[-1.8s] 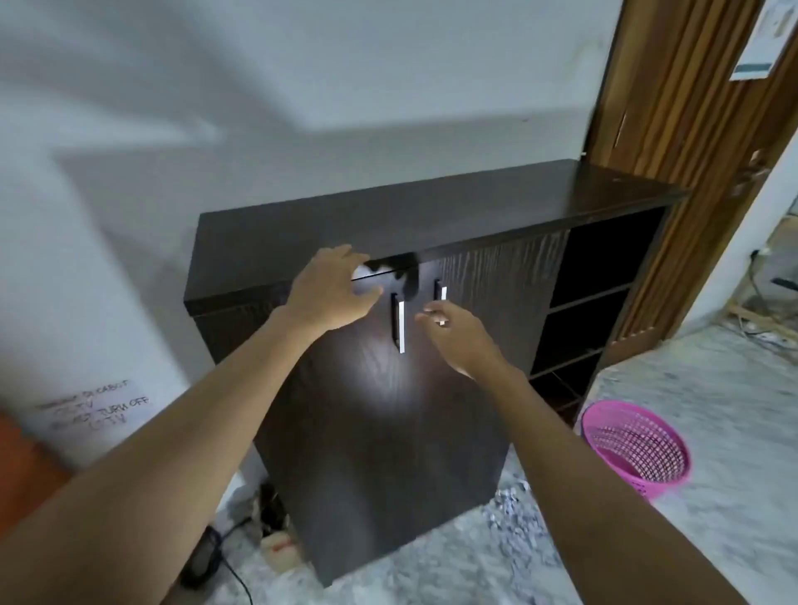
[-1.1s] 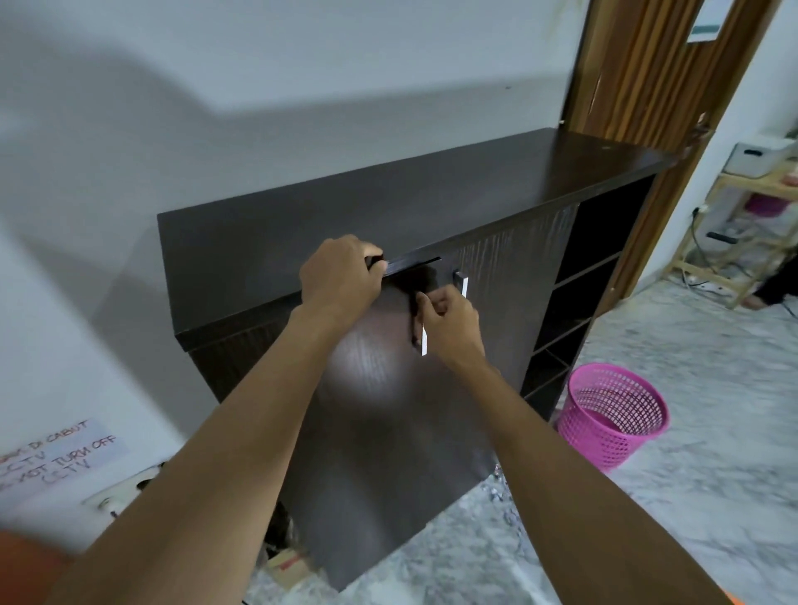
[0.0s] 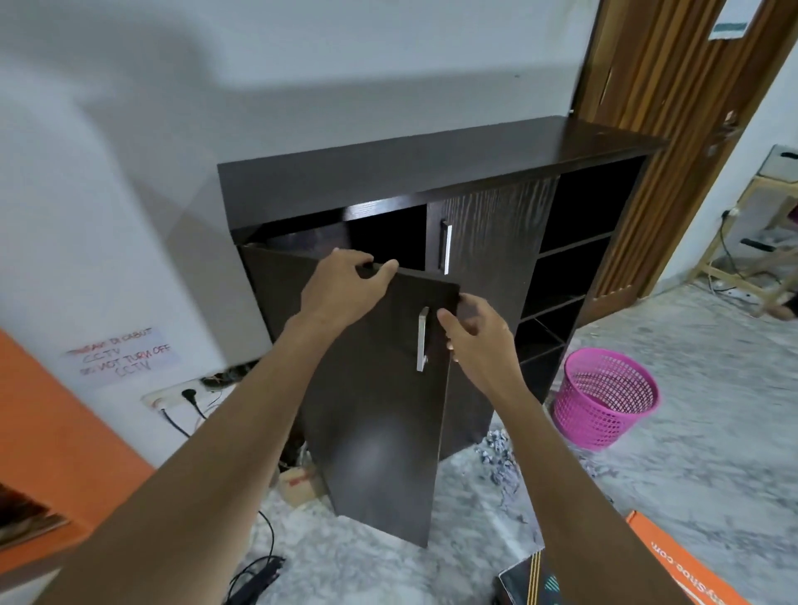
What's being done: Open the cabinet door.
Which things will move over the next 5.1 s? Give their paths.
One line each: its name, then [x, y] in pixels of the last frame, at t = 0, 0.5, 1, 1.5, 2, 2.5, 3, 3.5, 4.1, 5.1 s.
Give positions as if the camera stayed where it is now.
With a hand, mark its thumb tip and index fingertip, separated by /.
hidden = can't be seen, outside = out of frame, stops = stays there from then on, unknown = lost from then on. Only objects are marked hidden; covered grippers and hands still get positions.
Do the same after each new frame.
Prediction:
dark wooden cabinet door: [368, 412] [337, 460] [310, 469] [283, 436] stops
dark wooden cabinet door: [489, 293] [489, 293] [489, 293] [489, 293] [489, 293] [473, 319] [491, 334] [543, 347] [561, 341] [531, 435]
left hand: [395, 260]/[374, 258] [322, 326]/[295, 299] [261, 350]/[253, 323] [407, 235]/[380, 211] [435, 195]/[432, 190] [429, 191]/[426, 190] [428, 192]/[429, 189] [486, 198]/[481, 186] [672, 224]/[662, 213] [700, 358]/[688, 344]
right hand: [440, 310]/[451, 296] [339, 415]/[334, 365] [254, 440]/[260, 377] [428, 301]/[425, 284] [449, 232]/[458, 222] [450, 227]/[447, 234] [472, 252]/[488, 258] [590, 271]/[596, 266] [702, 258]/[703, 245] [751, 391]/[764, 378]

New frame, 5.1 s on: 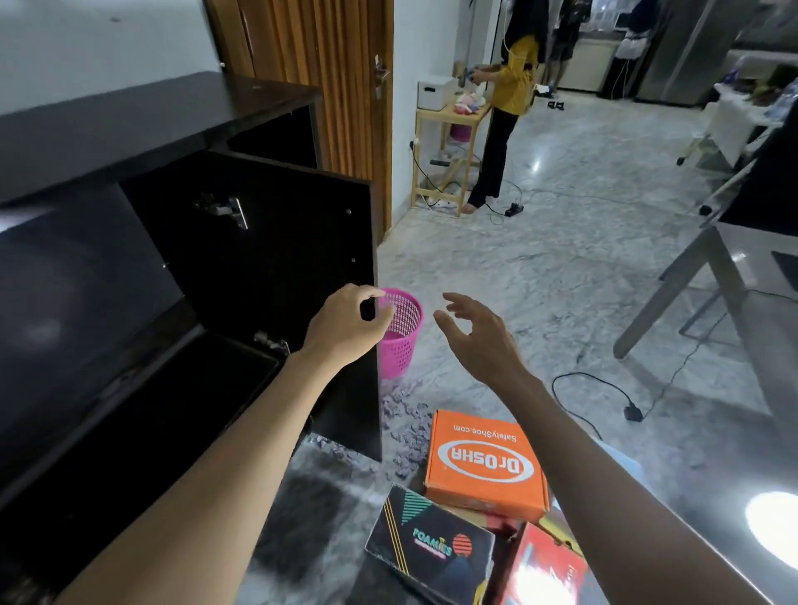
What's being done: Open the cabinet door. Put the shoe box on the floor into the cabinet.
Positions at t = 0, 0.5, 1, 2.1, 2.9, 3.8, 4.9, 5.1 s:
black Foamies shoe box: [430, 545] [430, 545] [423, 563] [378, 573] [272, 539] [218, 548] [185, 539] [194, 557]
left hand: [393, 302]/[385, 290] [433, 471]/[426, 467] [409, 538]/[400, 516] [344, 541]/[334, 518] [238, 534]/[208, 537] [215, 558]/[200, 557] [189, 528]/[182, 525] [217, 519]/[211, 513]
right hand: [437, 311]/[444, 293] [477, 468]/[481, 449] [444, 553]/[456, 532] [401, 580]/[436, 550] [296, 514]/[306, 474] [241, 521]/[256, 487] [216, 503]/[215, 488] [239, 496]/[237, 484]

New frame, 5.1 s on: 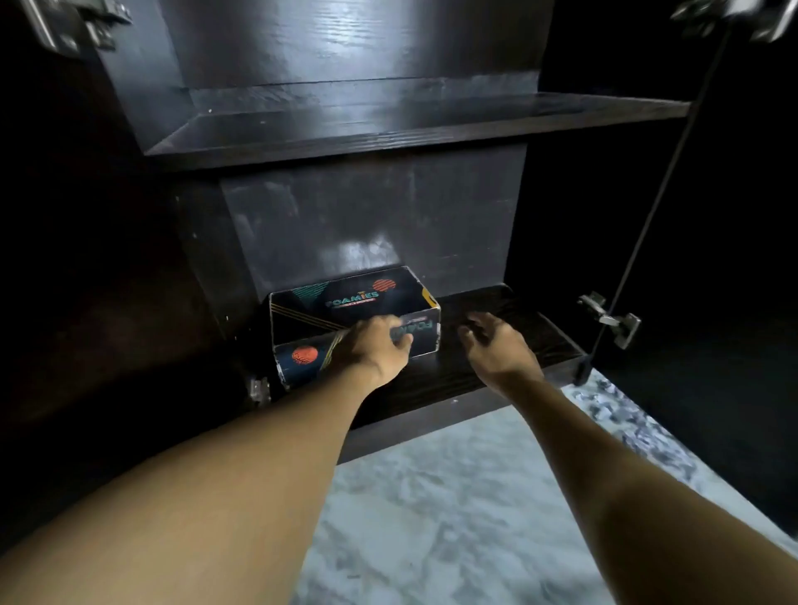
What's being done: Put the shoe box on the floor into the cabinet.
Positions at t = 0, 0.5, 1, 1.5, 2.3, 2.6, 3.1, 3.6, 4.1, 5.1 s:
black Foamies shoe box: [353, 318] [355, 347] stops
tan shoe box with diamond logo: outside outside outside outside outside outside [540, 325] [389, 302] [358, 295] [345, 263]
left hand: [410, 335]/[406, 325] [675, 401]/[657, 384] outside outside outside outside/[675, 454] [496, 314]/[433, 277] [362, 304]/[299, 297] [336, 342]/[307, 304] [347, 293]/[328, 272]
right hand: [461, 329]/[465, 317] outside outside unknown

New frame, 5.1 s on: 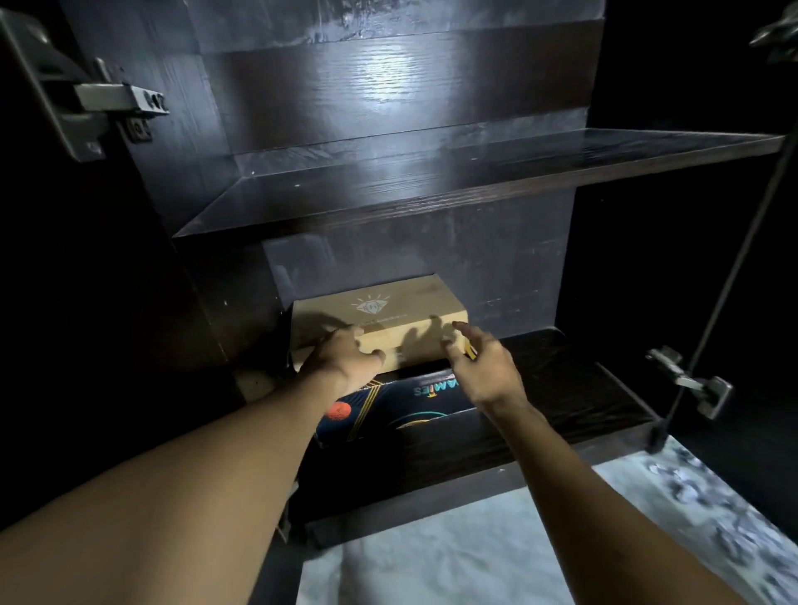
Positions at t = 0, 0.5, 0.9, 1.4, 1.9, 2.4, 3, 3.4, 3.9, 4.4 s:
tan shoe box with diamond logo: [378, 322] [350, 366] stops
dark Onitsuka Tiger shoe box: hidden hidden hidden hidden hidden hidden hidden [791, 481] [465, 321] [400, 288]
left hand: [380, 351]/[362, 327] [595, 420]/[584, 406] outside outside outside outside outside/[663, 580] [517, 343]/[461, 311] [369, 302]/[333, 297] [391, 337]/[371, 283]
right hand: [446, 338]/[457, 324] [680, 444]/[685, 419] unknown

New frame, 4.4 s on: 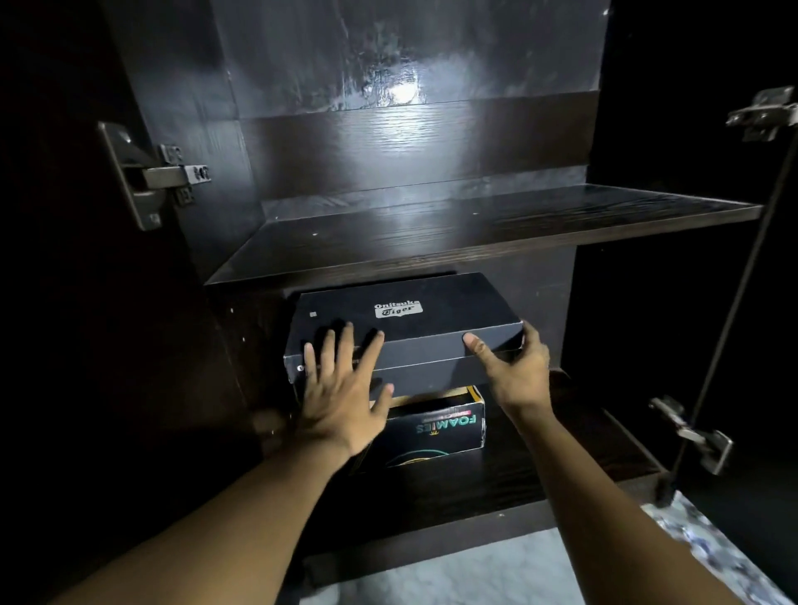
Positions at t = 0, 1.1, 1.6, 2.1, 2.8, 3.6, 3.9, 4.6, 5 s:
dark Onitsuka Tiger shoe box: [401, 334] [393, 313] [385, 321] stops
red GoWalk 4 shoe box: hidden hidden hidden hidden hidden hidden hidden outside [662, 514]
left hand: [393, 378]/[377, 325] [416, 345]/[406, 313] [764, 501]/[742, 467] unknown
right hand: [461, 337]/[505, 320] [501, 344]/[518, 326] outside unknown

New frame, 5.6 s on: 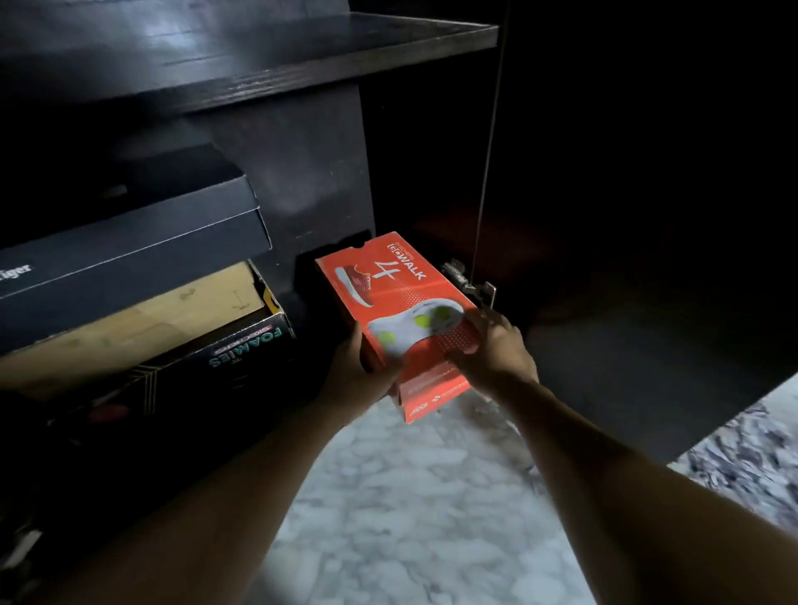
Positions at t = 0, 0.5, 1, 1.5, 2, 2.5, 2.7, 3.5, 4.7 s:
red GoWalk 4 shoe box: [401, 318] [394, 294] [384, 282] [375, 272] stops
left hand: [419, 354]/[388, 316] [409, 340]/[390, 321] [387, 326]/[373, 306] [452, 316]/[448, 313] outside unknown
right hand: [440, 355]/[461, 313] [449, 331]/[466, 316] [426, 317]/[435, 303] [513, 318]/[530, 298] outside unknown

